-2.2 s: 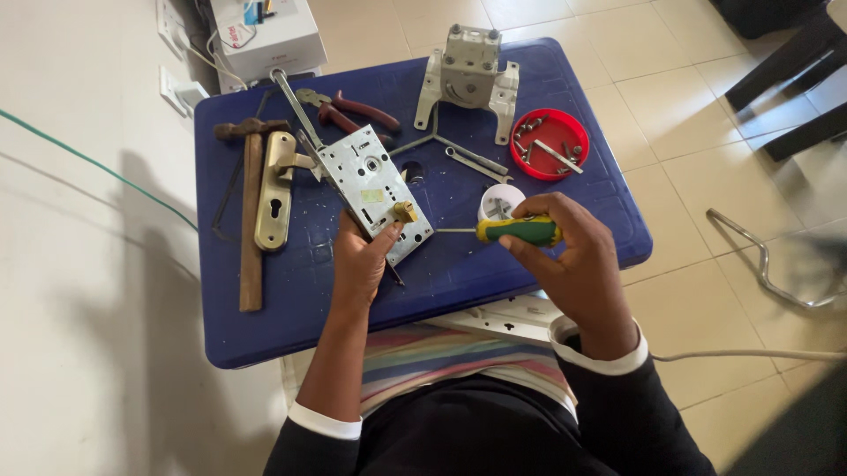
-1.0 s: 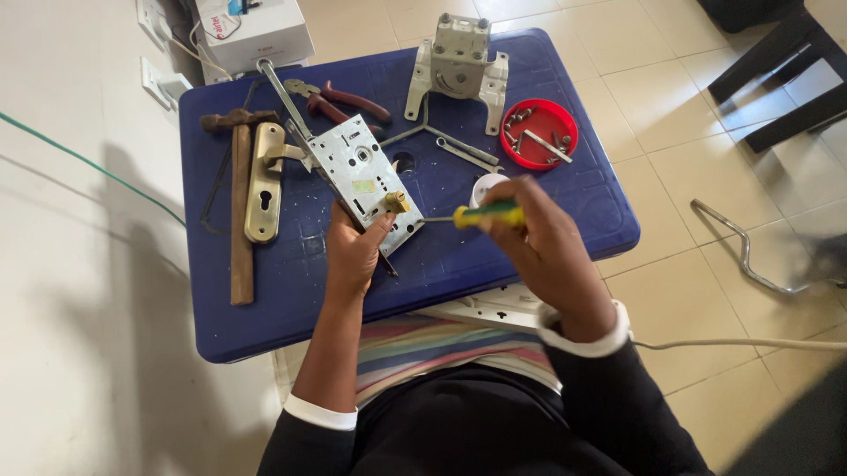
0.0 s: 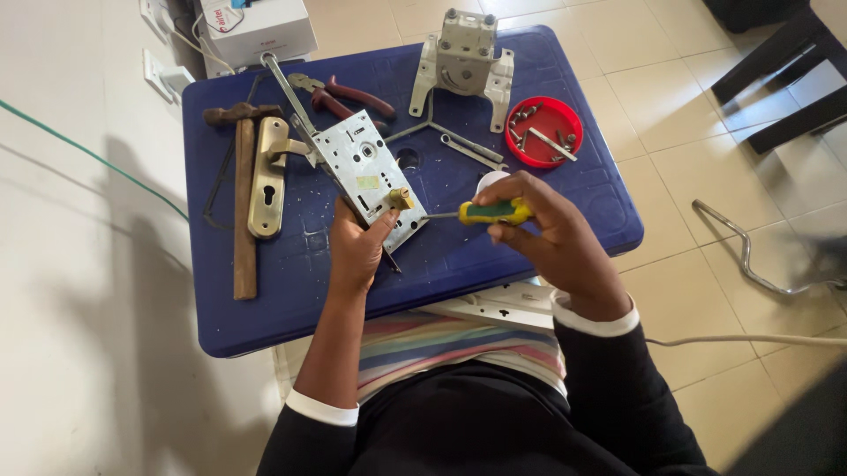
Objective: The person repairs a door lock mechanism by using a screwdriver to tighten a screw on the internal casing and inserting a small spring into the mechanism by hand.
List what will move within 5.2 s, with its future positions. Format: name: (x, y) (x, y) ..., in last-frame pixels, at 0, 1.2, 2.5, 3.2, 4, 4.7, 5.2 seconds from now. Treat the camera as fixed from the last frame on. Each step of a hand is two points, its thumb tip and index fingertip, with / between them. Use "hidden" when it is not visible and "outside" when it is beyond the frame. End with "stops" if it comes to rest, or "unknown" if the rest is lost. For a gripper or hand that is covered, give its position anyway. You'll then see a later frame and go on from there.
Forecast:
silver mortise lock case: (369, 180) (371, 181) (375, 178) (375, 173) (375, 167) stops
green and yellow screwdriver: (479, 213) (485, 218) (484, 224) (479, 222) (472, 226) (482, 232) (502, 212)
right hand: (490, 220)/(492, 191) (492, 215)/(509, 190) (491, 231)/(504, 205) (482, 229)/(499, 209) (470, 244)/(491, 227) (475, 243)/(500, 228) (511, 228)/(526, 208)

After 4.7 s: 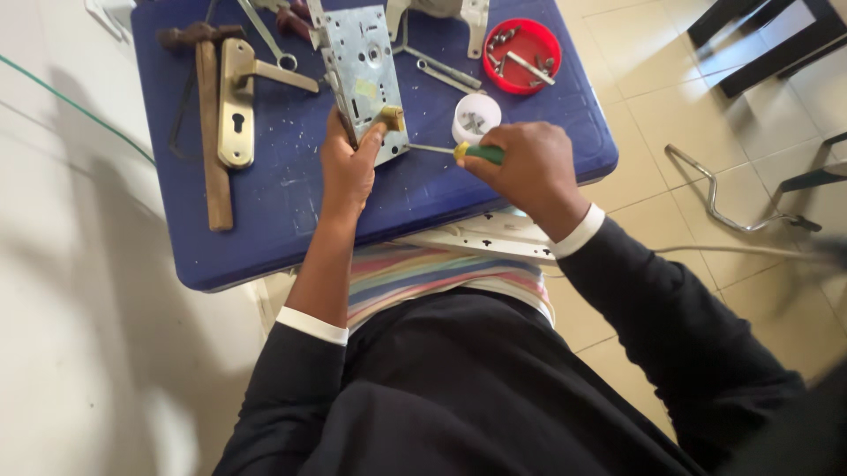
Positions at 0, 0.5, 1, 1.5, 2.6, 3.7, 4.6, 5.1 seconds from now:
silver mortise lock case: (364, 86) (361, 86) (345, 84) (349, 86) (363, 86) (361, 88) (360, 92) (368, 87)
green and yellow screwdriver: (467, 153) (488, 127) (428, 114) (453, 109) (406, 82) (401, 90) (407, 89) (434, 91)
left hand: (380, 126)/(361, 98) (377, 121)/(362, 97) (354, 110)/(348, 97) (357, 111)/(351, 97) (379, 125)/(360, 95) (377, 129)/(358, 95) (377, 129)/(360, 98) (378, 120)/(367, 97)
right hand: (461, 164)/(486, 149) (497, 143)/(512, 123) (433, 153)/(429, 105) (447, 150)/(445, 106) (417, 118)/(416, 61) (408, 126)/(411, 73) (416, 121)/(416, 73) (424, 128)/(431, 101)

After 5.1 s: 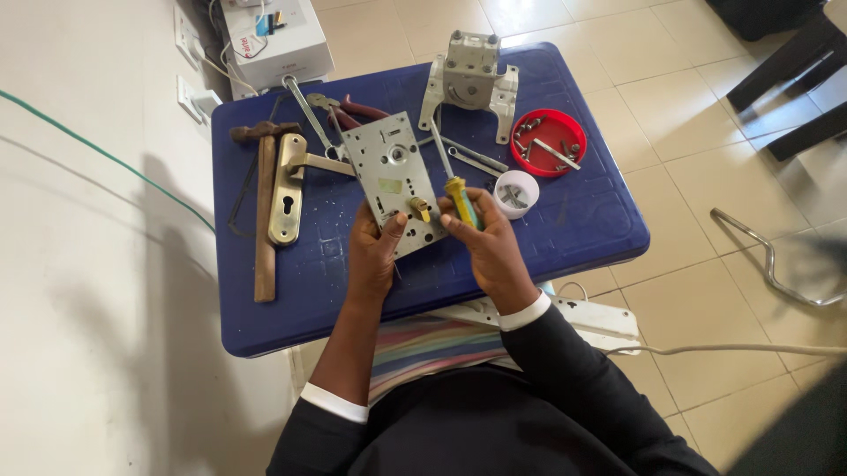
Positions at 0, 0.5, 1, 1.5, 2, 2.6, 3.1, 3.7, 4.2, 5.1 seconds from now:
silver mortise lock case: (394, 184) (373, 194) (375, 224) (369, 226) (375, 223) (372, 220) (373, 228) (377, 234) (376, 225) (401, 172)
green and yellow screwdriver: (454, 185) (447, 202) (421, 226) (404, 245) (454, 195) (452, 196) (460, 189) (468, 192) (459, 189) (469, 176)
left hand: (402, 212)/(393, 189) (410, 217)/(374, 169) (382, 220)/(375, 170) (370, 223)/(377, 182) (355, 225)/(384, 184) (344, 213)/(380, 183) (348, 217)/(385, 182) (335, 221)/(389, 176) (350, 213)/(393, 182) (399, 212)/(402, 198)
right hand: (444, 219)/(451, 192) (445, 230)/(456, 199) (432, 249)/(435, 217) (421, 258)/(409, 234) (445, 245)/(451, 199) (442, 246)/(451, 195) (449, 230)/(455, 196) (452, 240)/(457, 200) (447, 230)/(451, 198) (469, 194)/(463, 188)

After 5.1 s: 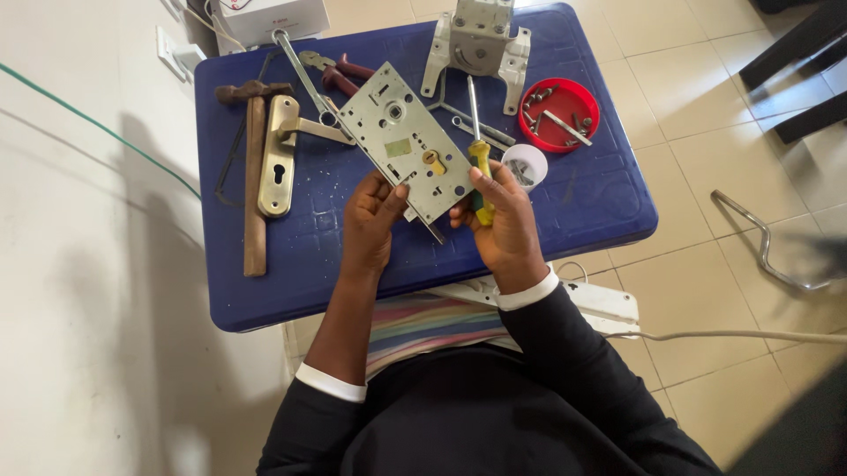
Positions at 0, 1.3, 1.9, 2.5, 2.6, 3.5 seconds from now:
silver mortise lock case: (406, 143) (425, 136) (426, 139) stops
green and yellow screwdriver: (479, 151) (470, 161) (487, 158) (488, 163) stops
left hand: (402, 186)/(405, 172) (386, 181)/(413, 181) (390, 188)/(415, 167) (390, 193)/(414, 171) (391, 193)/(413, 167) (399, 209)/(406, 171)
right hand: (479, 170)/(471, 164) (459, 207)/(479, 167) (468, 201)/(485, 163) (467, 204)/(485, 167) stops

